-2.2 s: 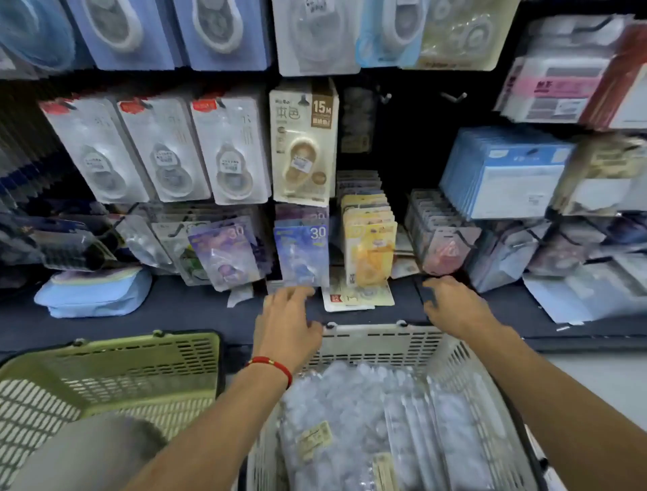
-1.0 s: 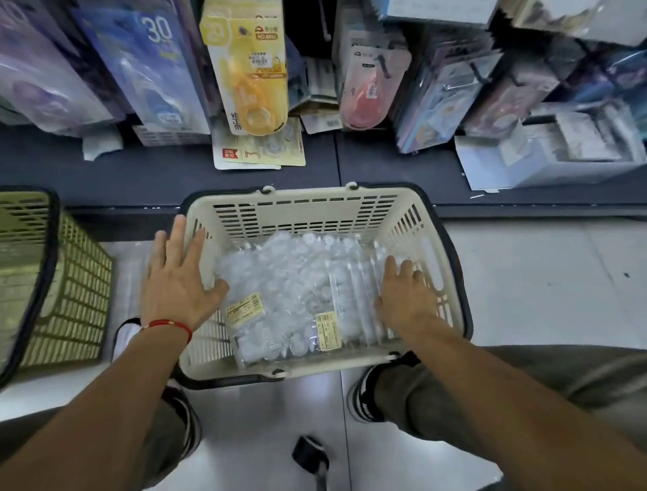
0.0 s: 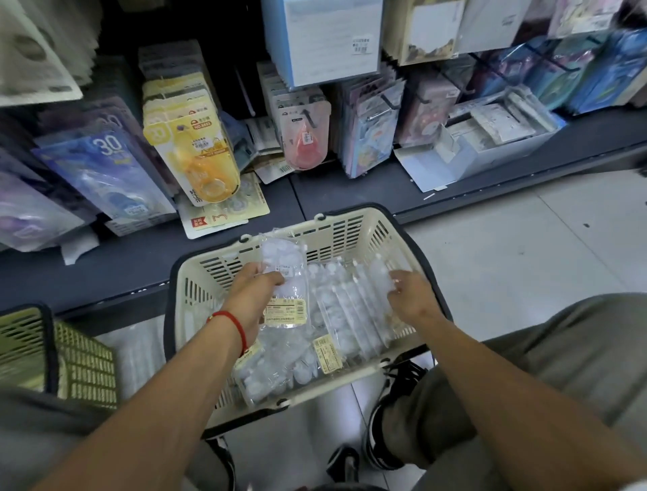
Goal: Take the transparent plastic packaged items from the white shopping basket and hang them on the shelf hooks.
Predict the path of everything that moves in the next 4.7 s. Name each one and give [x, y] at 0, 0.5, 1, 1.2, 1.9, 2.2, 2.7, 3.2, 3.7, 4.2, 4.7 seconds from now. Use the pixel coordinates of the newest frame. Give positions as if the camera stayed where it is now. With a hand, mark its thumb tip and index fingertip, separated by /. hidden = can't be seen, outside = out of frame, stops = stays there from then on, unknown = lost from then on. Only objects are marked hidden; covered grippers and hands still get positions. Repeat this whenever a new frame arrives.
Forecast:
clear correction tape pack with yellow label: [284, 281] [285, 295] [275, 290] hidden hidden hidden hidden hidden hidden hidden hidden
clear correction tape pack with yellow label: [384, 289] [303, 278] [283, 292] [291, 288] hidden hidden hidden hidden hidden hidden hidden
clear correction tape pack with yellow label: hidden [373, 313] [369, 267] [325, 273] [276, 287] [269, 279] [104, 148] outside outside outside outside
clear correction tape pack with yellow label: hidden hidden hidden hidden [359, 314] [343, 267] [78, 123] outside outside outside outside
left hand: [281, 278]/[276, 276] [302, 285]/[289, 274] [284, 296]/[273, 279] [298, 283]/[288, 273] [277, 294]/[261, 284] [275, 286]/[255, 265] [207, 168]/[138, 113] unknown
right hand: [395, 291]/[389, 278] [358, 253]/[352, 256] [389, 264]/[381, 262] [346, 273]/[340, 277] [374, 310]/[373, 300] [373, 261]/[361, 265] [231, 131]/[229, 132] outside outside outside outside

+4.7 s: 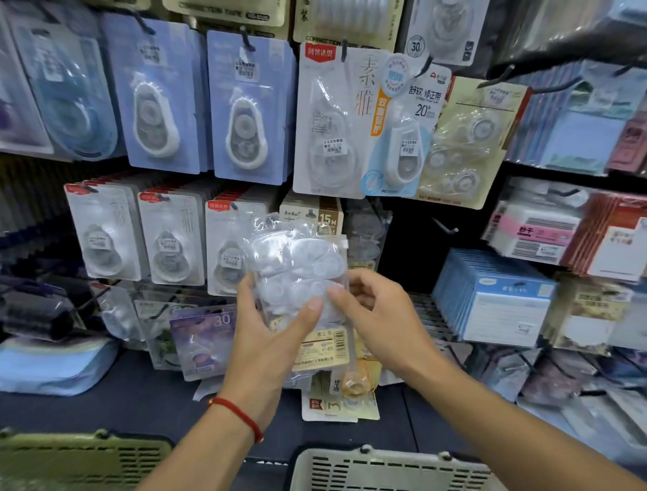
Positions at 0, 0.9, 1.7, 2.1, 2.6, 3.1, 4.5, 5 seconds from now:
clear correction tape pack with yellow label: hidden hidden [318, 289] [315, 290] [375, 288] [391, 276] [359, 238] [359, 238]
clear correction tape pack with yellow label: hidden [306, 291] [399, 277] [397, 280] [368, 221] [368, 221] hidden hidden
clear correction tape pack with yellow label: [308, 299] [380, 274] [373, 217] [373, 217] hidden hidden hidden hidden
left hand: [325, 304]/[275, 259] [328, 319]/[291, 263] [333, 311]/[319, 279] [316, 306]/[310, 272] [372, 323]/[359, 276] [378, 325]/[363, 285] [346, 370]/[359, 346] outside
right hand: [329, 285]/[329, 286] [400, 267]/[411, 253] [408, 280]/[414, 307] [408, 280]/[412, 299] [390, 287]/[380, 292] [404, 260]/[393, 280] [411, 344]/[398, 335] outside

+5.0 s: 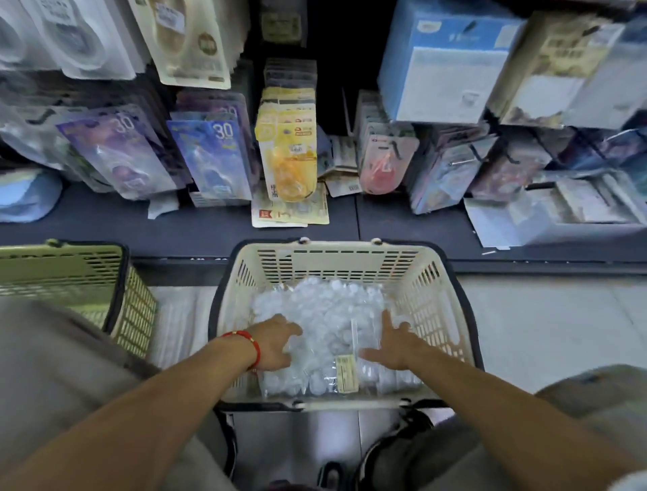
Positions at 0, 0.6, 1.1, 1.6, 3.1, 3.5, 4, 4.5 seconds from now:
clear correction tape pack with yellow label: [399, 354] [412, 294] [340, 303] hidden hidden hidden hidden hidden
clear correction tape pack with yellow label: hidden hidden [314, 288] [328, 300] hidden hidden hidden hidden
clear correction tape pack with yellow label: hidden hidden [389, 350] [386, 310] [187, 78] [108, 41] [133, 38] [178, 19]
clear correction tape pack with yellow label: hidden hidden hidden hidden [271, 116] [272, 0] [275, 5] outside
left hand: [289, 357]/[300, 328] [375, 310]/[363, 294] [320, 300]/[318, 293] [331, 295]/[331, 296] [232, 89]/[205, 71] [129, 25]/outside [146, 21]/outside [157, 1]/outside
right hand: [358, 351]/[386, 306] [421, 298]/[415, 270] [374, 340]/[407, 325] [388, 298]/[383, 301] [301, 126]/[294, 129] outside/[292, 14] [294, 19]/[294, 36] [223, 38]/[237, 66]

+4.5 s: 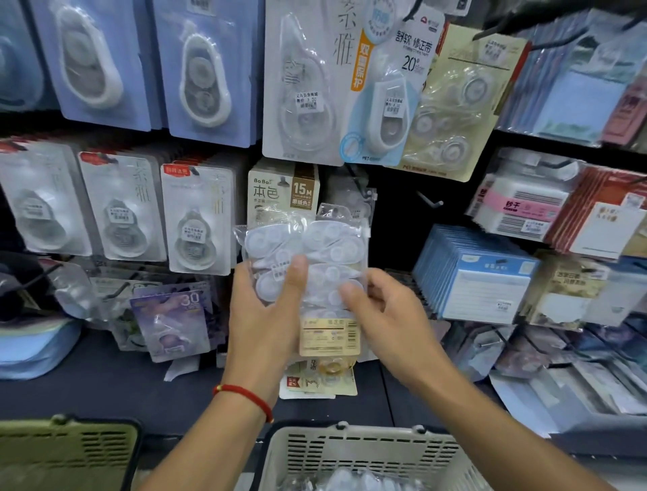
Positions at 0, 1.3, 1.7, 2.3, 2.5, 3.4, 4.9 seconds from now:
clear correction tape pack with yellow label: hidden hidden hidden [276, 271] [282, 269] [369, 256] [346, 199]
clear correction tape pack with yellow label: hidden [299, 283] [334, 284] [376, 251] [358, 239] [349, 183] hidden
clear correction tape pack with yellow label: [332, 283] [356, 232] [346, 195] [346, 195] hidden hidden hidden
left hand: [301, 256]/[281, 243] [293, 269]/[281, 243] [334, 281]/[288, 249] [280, 267]/[260, 245] [281, 261]/[268, 243] [348, 298]/[337, 264] [292, 308]/[293, 241]
right hand: [344, 281]/[341, 291] [369, 242]/[371, 243] [348, 287]/[346, 297] [388, 242]/[380, 261] [371, 237]/[369, 256] [386, 227]/[380, 251] [345, 255]/[335, 211]

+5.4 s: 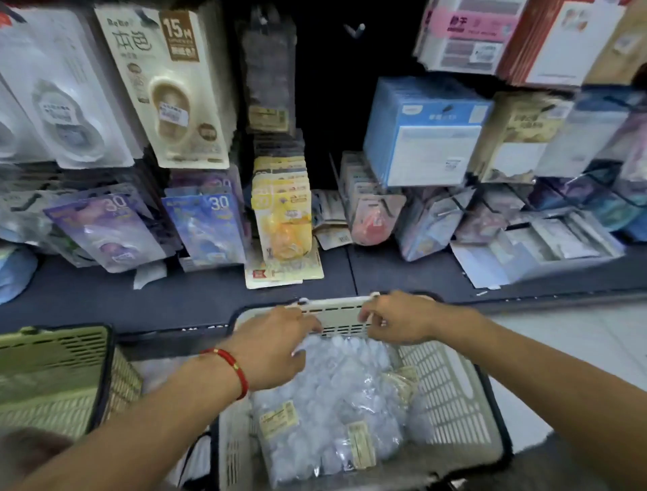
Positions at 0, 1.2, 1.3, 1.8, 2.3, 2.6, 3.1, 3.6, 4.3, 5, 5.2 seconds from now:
clear correction tape pack with yellow label: hidden [270, 341] [250, 348] [278, 359] [193, 353] hidden hidden hidden hidden hidden hidden
clear correction tape pack with yellow label: hidden [322, 389] [318, 390] [338, 344] [208, 351] [217, 353] [220, 356] [226, 361] hidden hidden hidden
clear correction tape pack with yellow label: [278, 400] [278, 400] [278, 400] [278, 400] [276, 399] [309, 362] [257, 350] [260, 356] [219, 135] [153, 118] [159, 123]
clear correction tape pack with yellow label: hidden hidden hidden hidden hidden hidden hidden [341, 370] [288, 121] [268, 111] [278, 113]
left hand: [304, 345]/[322, 321] [270, 339]/[269, 331] [251, 348]/[250, 341] [291, 346]/[275, 350] [217, 359]/[202, 347] [220, 360]/[209, 342] [260, 350]/[234, 344] [264, 353]/[237, 342] [248, 127]/[198, 100] [157, 96]/[99, 96] [161, 102]/[103, 99]
right hand: [368, 326]/[361, 318] [314, 386]/[325, 363] [309, 408]/[319, 370] [354, 353]/[349, 362] [275, 412]/[303, 384] [318, 370]/[321, 356] [299, 356]/[303, 351] [350, 361]/[346, 365] [321, 108]/[314, 138] [306, 114]/[303, 137] [303, 112]/[300, 118]

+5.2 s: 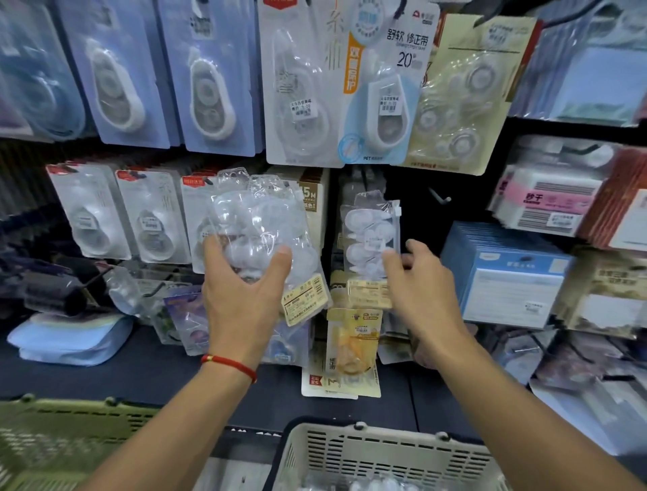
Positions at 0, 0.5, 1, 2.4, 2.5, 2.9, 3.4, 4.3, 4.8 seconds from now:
clear correction tape pack with yellow label: hidden hidden hidden [288, 256] [282, 254] [334, 266] [375, 257] [361, 213] [363, 224]
clear correction tape pack with yellow label: hidden hidden [278, 257] [373, 254] [374, 253] [372, 207] hidden hidden hidden
clear correction tape pack with yellow label: [278, 251] [348, 270] [375, 250] [366, 182] [366, 182] hidden hidden hidden hidden
clear correction tape pack with yellow label: [370, 251] [370, 197] hidden hidden hidden hidden hidden hidden hidden
left hand: [291, 246]/[247, 235] [340, 264]/[309, 252] [302, 244]/[266, 238] [292, 258]/[282, 253] [288, 255]/[277, 251] [337, 280]/[313, 254] [346, 278]/[341, 251] [310, 304]/[309, 237] [335, 442]/[351, 394]
right hand: [390, 251]/[385, 252] [354, 264]/[359, 263] [398, 253]/[389, 264] [389, 249]/[384, 267] [389, 245]/[378, 260] [359, 267]/[355, 266] [388, 242]/[382, 259] [369, 267]/[351, 222] [414, 405]/[405, 399]

